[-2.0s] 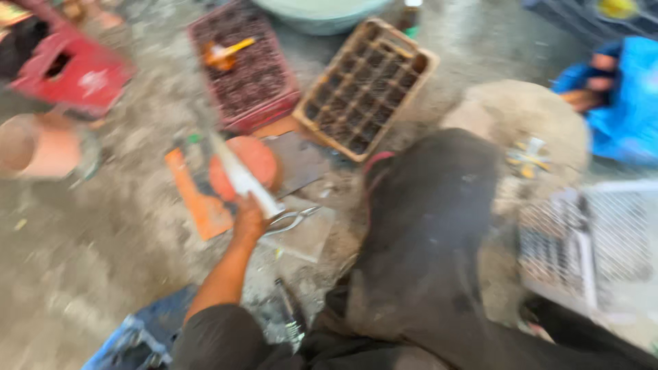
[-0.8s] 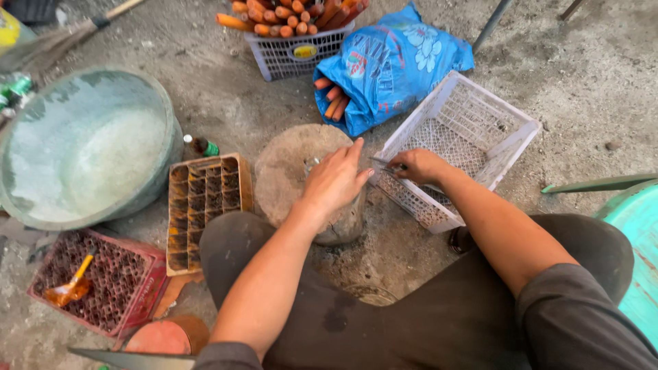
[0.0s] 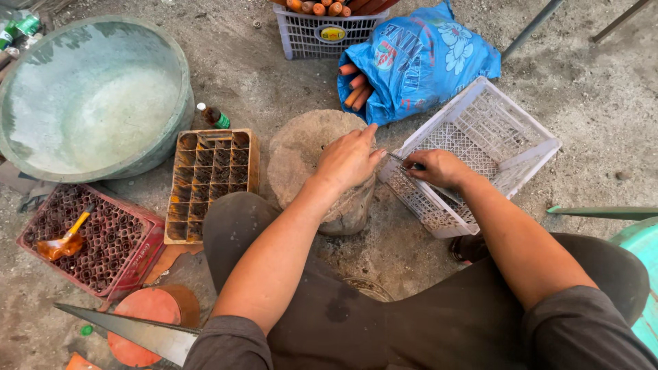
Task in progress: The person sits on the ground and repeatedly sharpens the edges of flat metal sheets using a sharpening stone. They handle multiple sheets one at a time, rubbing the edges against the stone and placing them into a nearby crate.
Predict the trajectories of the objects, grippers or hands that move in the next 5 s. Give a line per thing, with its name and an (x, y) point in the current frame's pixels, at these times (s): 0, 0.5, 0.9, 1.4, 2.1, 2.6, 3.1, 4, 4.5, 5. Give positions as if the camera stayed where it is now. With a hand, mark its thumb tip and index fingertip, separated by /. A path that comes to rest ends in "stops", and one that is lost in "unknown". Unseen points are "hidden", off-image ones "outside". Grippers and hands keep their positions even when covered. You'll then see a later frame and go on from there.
tapered metal saw blade: (432, 185) (426, 178) (423, 182) (409, 180) (418, 189) (502, 143) (466, 157) (263, 120) (248, 96) (325, 91)
small dark sharpening stone: (416, 166) (431, 165) (433, 176) hidden hidden hidden hidden (327, 170) (326, 175) (335, 156)
left hand: (381, 153)/(371, 124) (380, 151)/(370, 124) (380, 153)/(371, 125) (381, 157)/(372, 129) (404, 216)/(405, 171) (443, 209)/(451, 148) (430, 165)/(447, 194) (212, 103)/(242, 86) (208, 72)/(239, 59) (299, 79)/(342, 68)
right hand: (408, 174)/(406, 167) (424, 175)/(420, 170) (427, 189)/(422, 183) (451, 197)/(441, 197) (462, 214)/(442, 215) (642, 98)/(639, 76) unknown

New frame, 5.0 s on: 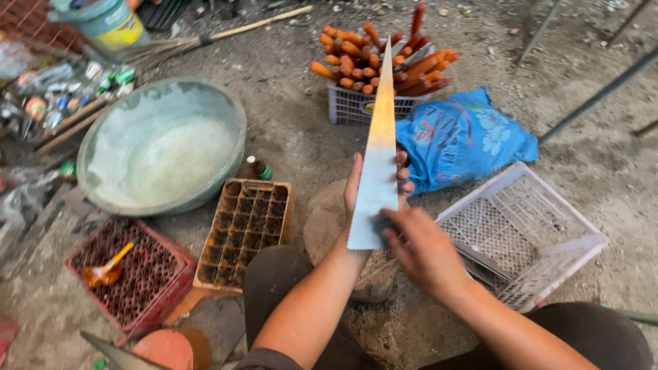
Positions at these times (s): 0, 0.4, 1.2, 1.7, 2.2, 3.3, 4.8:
tapered metal saw blade: (378, 164) (423, 175) (421, 175) (407, 174) (421, 182) (448, 201) (461, 251)
small dark sharpening stone: (381, 224) (401, 238) (426, 206) (394, 247) (398, 245) (424, 233) (643, 142)
left hand: (356, 152)/(397, 147) (405, 167)/(442, 157) (399, 167)/(434, 148) (390, 162)/(416, 143) (403, 174)/(442, 159) (424, 209)/(446, 184) (419, 275)/(452, 231)
right hand: (394, 234)/(394, 213) (408, 230)/(406, 221) (423, 224)/(425, 214) (400, 263)/(402, 250) (403, 257)/(399, 240) (424, 249)/(421, 234) (636, 130)/(645, 133)

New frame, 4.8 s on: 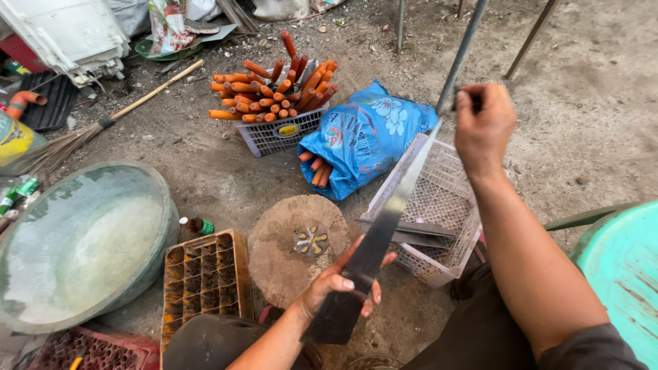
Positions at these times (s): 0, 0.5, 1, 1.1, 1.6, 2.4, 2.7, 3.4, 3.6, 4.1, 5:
tapered metal saw blade: (374, 245) (343, 229) (366, 251) (372, 251) (254, 234) (263, 228) (291, 216) (322, 220) (317, 211) (298, 214) (324, 211)
small dark sharpening stone: (465, 101) (328, 257) (417, 122) (453, 103) (313, 230) (327, 211) (302, 261) (323, 218) (313, 239) (316, 238) (333, 212)
left hand: (347, 283)/(363, 229) (305, 232)/(343, 209) (347, 293)/(362, 227) (348, 297)/(365, 233) (230, 211)/(246, 198) (233, 214)/(261, 202) (268, 213)/(297, 185) (305, 213)/(346, 201) (299, 213)/(340, 199) (274, 210)/(316, 186) (306, 218)/(339, 208)
right hand: (456, 93)/(463, 94) (339, 280)/(326, 266) (415, 122)/(421, 120) (444, 97)/(449, 97) (321, 228)/(317, 223) (324, 214)/(324, 207) (316, 264)/(309, 253) (326, 229)/(319, 220) (321, 246)/(312, 235) (326, 251)/(316, 240) (341, 228)/(332, 213)

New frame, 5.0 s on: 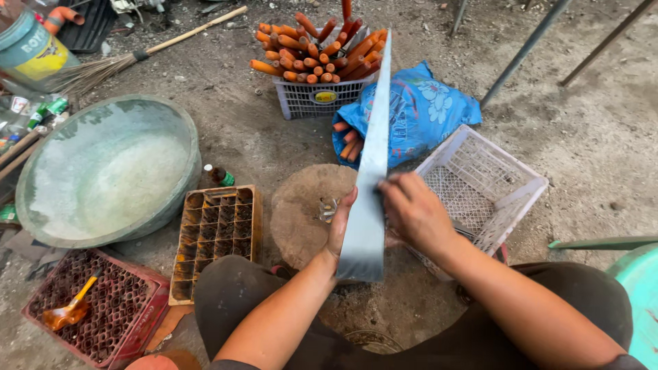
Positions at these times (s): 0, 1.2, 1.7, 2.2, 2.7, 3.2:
tapered metal saw blade: (370, 185) (399, 221) (397, 217) (402, 223) (393, 216) (420, 225)
small dark sharpening stone: (381, 187) (421, 161) (445, 140) (470, 119) (471, 133) (569, 90)
left hand: (351, 187)/(385, 185) (378, 243)/(419, 226) (375, 241)/(416, 236) (375, 253)/(416, 260) (370, 242)/(405, 246) (393, 257)/(417, 219)
right hand: (386, 205)/(381, 188) (424, 171)/(424, 160) (486, 128)/(487, 125) (478, 121)/(487, 116) (469, 142)/(470, 128) (573, 81)/(569, 80)

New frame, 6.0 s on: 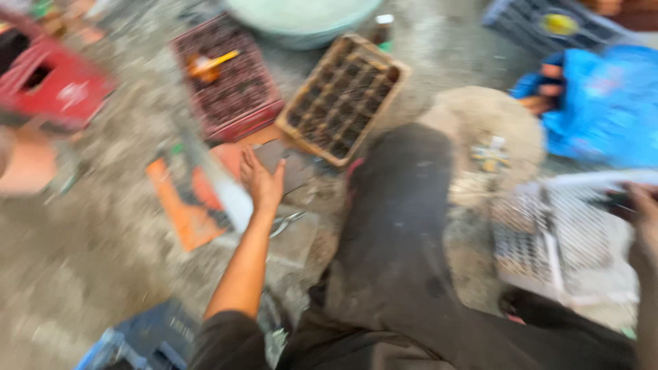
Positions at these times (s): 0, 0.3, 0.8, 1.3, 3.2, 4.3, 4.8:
tapered metal saw blade: hidden (574, 219) (563, 229) (596, 238) outside (473, 68) (482, 72)
small dark sharpening stone: hidden hidden hidden hidden hidden (471, 138) (508, 132)
left hand: (283, 161)/(244, 145) (482, 109)/(483, 61) (595, 176)/(598, 152) (578, 192)/(580, 172) (651, 238)/outside (464, 25)/(483, 33) (474, 32)/(498, 41)

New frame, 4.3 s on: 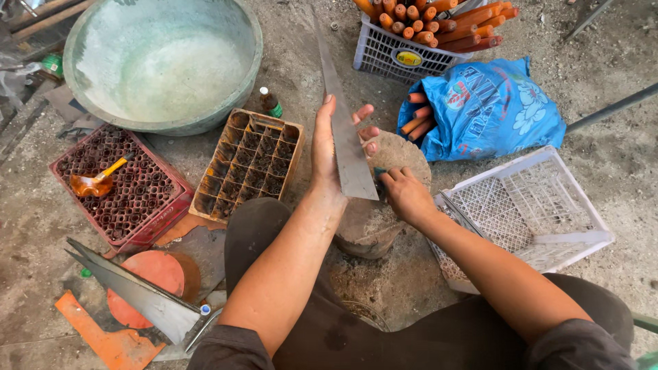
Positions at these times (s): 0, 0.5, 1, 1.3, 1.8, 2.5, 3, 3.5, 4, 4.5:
tapered metal saw blade: (345, 134) (353, 136) (381, 132) (450, 136) (485, 160) (475, 156) (477, 154) (471, 164) (457, 163) (487, 178)
small dark sharpening stone: (379, 174) (402, 167) (438, 157) (426, 186) (454, 192) (444, 221) (443, 229) (434, 224) (420, 242) (482, 182)
left hand: (327, 99)/(349, 97) (337, 103)/(363, 101) (351, 111)/(397, 98) (416, 132)/(464, 121) (452, 150)/(502, 148) (443, 143)/(487, 139) (442, 140)/(490, 125) (442, 159)/(481, 155) (431, 150)/(472, 144) (452, 172)/(502, 181)
right hand: (390, 197)/(384, 179) (399, 195)/(392, 185) (445, 162)/(454, 143) (434, 198)/(428, 180) (463, 205)/(459, 188) (447, 232)/(447, 212) (446, 247)/(443, 224) (435, 239)/(434, 222) (431, 270)/(419, 243) (484, 198)/(486, 177)

